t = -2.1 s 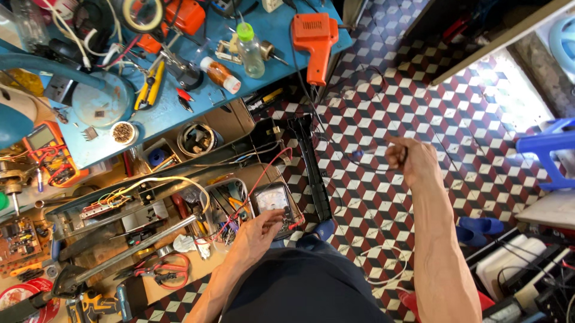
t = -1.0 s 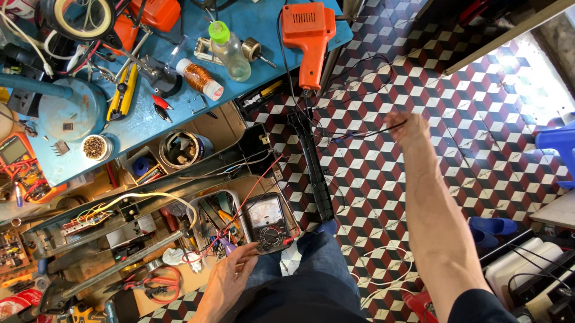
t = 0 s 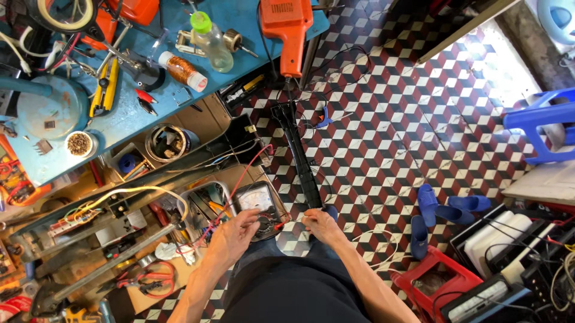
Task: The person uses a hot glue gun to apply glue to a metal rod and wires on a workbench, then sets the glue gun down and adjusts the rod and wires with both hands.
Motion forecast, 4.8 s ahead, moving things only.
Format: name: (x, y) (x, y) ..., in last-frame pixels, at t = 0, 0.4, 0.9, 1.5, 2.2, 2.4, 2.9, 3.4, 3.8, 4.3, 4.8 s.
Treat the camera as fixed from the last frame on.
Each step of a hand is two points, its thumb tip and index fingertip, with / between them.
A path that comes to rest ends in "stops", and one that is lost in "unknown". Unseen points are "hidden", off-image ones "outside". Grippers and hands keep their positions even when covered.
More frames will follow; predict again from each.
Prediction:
metal rod with dark plastic joint and yellow wire: (106, 267) (106, 267) (106, 267) (106, 267) (106, 267) (106, 267) (106, 267) (89, 276) (86, 277) stops
left hand: (257, 226)/(258, 212) (257, 258)/(257, 245) (210, 316)/(229, 297) outside/(174, 314) (145, 295)/(153, 280) (143, 280)/(152, 267) (156, 255)/(170, 257) (146, 237)/(153, 234) (133, 245)/(143, 240) (129, 247)/(140, 244) (126, 248)/(138, 244)
right hand: (304, 219)/(306, 213) (340, 221)/(342, 221) (320, 256)/(320, 260) (198, 259)/(199, 243) (338, 246)/(340, 248) (376, 269)/(388, 270) (211, 222)/(214, 210) (182, 243)/(160, 220) (178, 244)/(159, 223) (184, 239)/(165, 219) (184, 239)/(161, 220)

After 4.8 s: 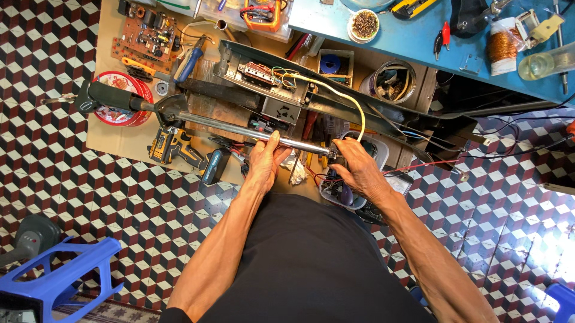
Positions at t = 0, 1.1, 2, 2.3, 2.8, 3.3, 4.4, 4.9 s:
right hand: (333, 169)/(335, 140) (368, 156)/(371, 145) (355, 153)/(356, 148) (338, 170)/(347, 136) (336, 167)/(336, 135) (333, 167)/(334, 137) (331, 170)/(337, 138) (333, 169)/(339, 138)

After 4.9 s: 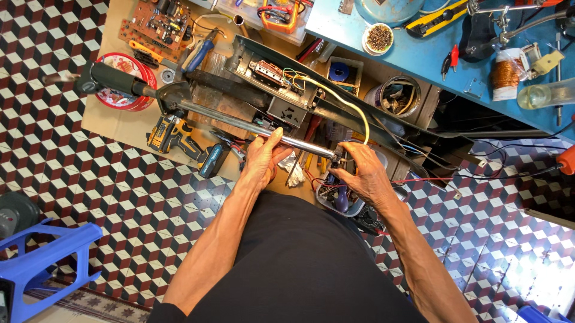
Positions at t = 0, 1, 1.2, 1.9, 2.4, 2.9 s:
metal rod with dark plastic joint and yellow wire: (212, 113) (261, 128) (248, 123) (217, 130) (217, 120) (217, 119)
left hand: (278, 131)/(281, 133) (286, 129)/(291, 134) (278, 126)/(283, 132) (278, 139)/(285, 146) (276, 132)/(281, 139) (276, 134)/(280, 141)
right hand: (332, 173)/(341, 143) (394, 160)/(379, 158) (398, 162)/(390, 157) (320, 168)/(330, 148) (286, 158)/(285, 159) (300, 142)/(298, 144)

